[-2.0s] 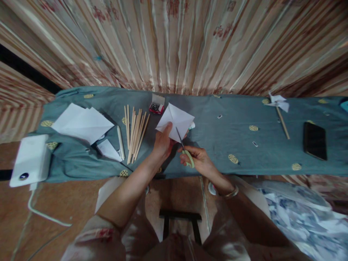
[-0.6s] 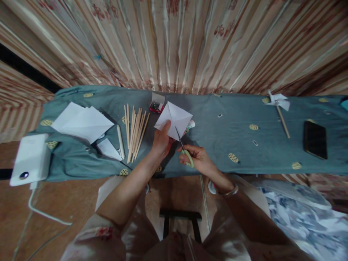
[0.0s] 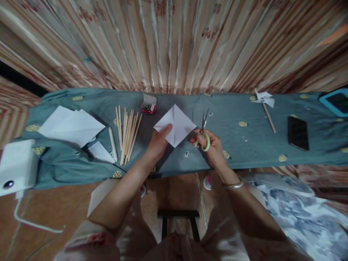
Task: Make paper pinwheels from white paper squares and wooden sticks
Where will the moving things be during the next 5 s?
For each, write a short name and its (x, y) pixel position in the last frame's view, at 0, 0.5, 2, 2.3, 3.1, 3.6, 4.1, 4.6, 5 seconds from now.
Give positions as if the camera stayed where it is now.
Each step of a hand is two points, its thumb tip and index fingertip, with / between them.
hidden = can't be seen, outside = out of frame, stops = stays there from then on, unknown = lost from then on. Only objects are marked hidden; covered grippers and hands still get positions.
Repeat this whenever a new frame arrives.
white paper square with diagonal creases: (175, 125) (184, 133) (196, 133) (198, 125) (180, 125) (165, 117) (168, 118) (170, 119) (170, 119)
scissors with light green handles: (203, 130) (208, 130) (219, 127) (223, 125) (194, 133) (188, 147) stops
left hand: (173, 124)/(173, 123) (183, 134)/(180, 133) (179, 133)/(176, 135) (173, 128)/(176, 131) (183, 131)/(181, 132) (170, 122)/(167, 123) (171, 125)/(169, 127) stops
right hand: (195, 136)/(194, 134) (195, 136)/(199, 132) (207, 133)/(211, 129) (209, 130)/(213, 127) (184, 137)/(189, 139) (185, 152)/(182, 151) (183, 156)/(180, 154) stops

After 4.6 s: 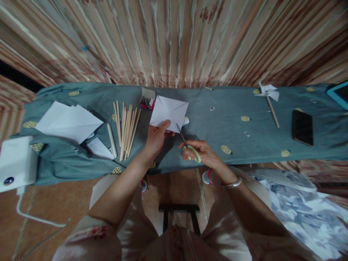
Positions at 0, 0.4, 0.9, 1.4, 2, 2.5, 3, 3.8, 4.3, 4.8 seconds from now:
left hand: (172, 120)/(171, 124) (173, 121)/(171, 124) (172, 121)/(171, 125) (172, 123)/(171, 125) (172, 122)/(171, 125) (172, 121)/(171, 125) (173, 123)/(172, 125) (176, 125)/(173, 127) (177, 127)/(175, 127) (177, 128)/(175, 127)

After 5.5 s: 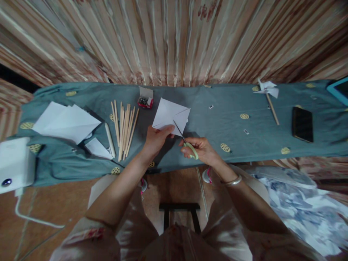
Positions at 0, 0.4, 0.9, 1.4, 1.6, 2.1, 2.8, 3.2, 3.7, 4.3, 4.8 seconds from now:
white paper square with diagonal creases: (171, 117) (172, 116) (168, 115) (188, 139) (191, 146) stops
scissors with light green handles: (185, 141) (185, 141) (187, 144) (210, 131) (210, 130) (208, 125) (207, 123) (207, 120) (208, 126) (205, 126) (205, 126)
green and white glue stick: (185, 120) (185, 120) (185, 120) (185, 120) (185, 120) (185, 120) (175, 123) (184, 123) (186, 123) (201, 128) (212, 123)
white glue stick cap: hidden hidden hidden (164, 130) (164, 130) (164, 130) (163, 127) (170, 132) (172, 133) (181, 138) (170, 135)
left hand: (176, 127)/(173, 126) (175, 127)/(173, 125) (173, 125)/(170, 124) (185, 144)/(179, 146) (186, 151)/(180, 152) (183, 141)/(180, 141) (168, 129)/(168, 126) (176, 128)/(175, 129) (178, 128)/(176, 131) (187, 133)/(187, 135) (170, 133)/(174, 124)
right hand: (180, 151)/(180, 148) (179, 151)/(180, 148) (183, 155)/(183, 149) (211, 137)/(213, 127) (212, 135)/(216, 125) (211, 130)/(213, 121) (209, 127)/(209, 123) (208, 127)/(208, 121) (206, 127)/(205, 124) (198, 128)/(195, 127) (206, 125)/(203, 127)

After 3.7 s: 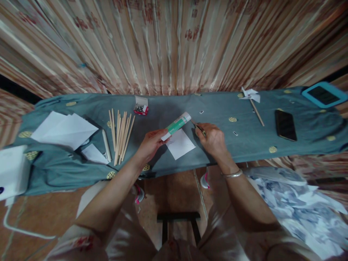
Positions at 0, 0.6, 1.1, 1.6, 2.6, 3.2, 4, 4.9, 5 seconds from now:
green and white glue stick: (177, 125) (192, 129) (202, 125) (197, 130) (181, 125) (178, 127) (174, 130) (175, 132) (176, 132)
white glue stick cap: (165, 136) (173, 139) (164, 138) (156, 137) stops
left hand: (170, 130)/(169, 134) (178, 134)/(179, 137) (165, 137)/(168, 128) (177, 156)/(182, 150) stops
right hand: (197, 130)/(197, 128) (188, 129)/(186, 129) (196, 127)/(194, 129) (186, 137)/(191, 135) (177, 133)/(181, 132) (174, 134)/(180, 133) (172, 137)/(178, 134) (174, 140)/(181, 138) (175, 140)/(181, 138)

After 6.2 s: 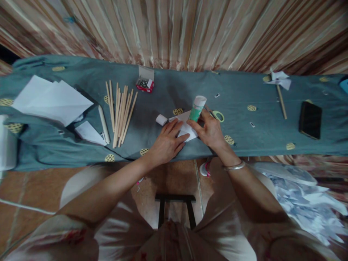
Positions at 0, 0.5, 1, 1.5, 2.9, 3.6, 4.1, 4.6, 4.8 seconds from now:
green and white glue stick: (197, 110) (194, 108) (192, 108) (189, 109) (195, 112) (194, 110) (191, 110) (189, 110) (188, 111)

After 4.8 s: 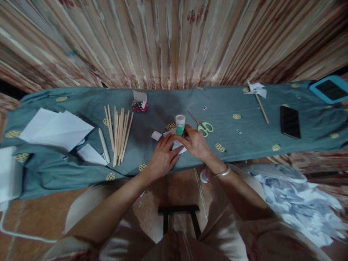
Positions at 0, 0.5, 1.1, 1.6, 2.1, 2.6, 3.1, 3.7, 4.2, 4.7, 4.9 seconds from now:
green and white glue stick: (180, 126) (182, 127) (204, 121) (199, 126) (190, 128) (187, 128) (184, 129) (172, 131) (153, 129) stops
white glue stick cap: (156, 136) (156, 136) (156, 136) (158, 135) (168, 137) (171, 136) (170, 136) (159, 138) (149, 138) (140, 138) (140, 138)
left hand: (178, 154)/(183, 148) (178, 155)/(183, 148) (179, 155)/(183, 145) (155, 140)/(161, 132) (172, 141)/(171, 132) (172, 142)/(172, 133) (172, 140)/(171, 133) (168, 138)/(167, 132) (157, 139)/(154, 128) (177, 156)/(178, 152) (179, 154)/(179, 152)
right hand: (174, 135)/(179, 133) (176, 136)/(181, 134) (196, 126)/(196, 128) (193, 128)/(194, 129) (187, 130)/(186, 129) (184, 130)/(185, 129) (181, 131)/(181, 131) (171, 134)/(172, 134) (193, 140)/(188, 140) (187, 152)/(182, 144) (184, 155)/(180, 147)

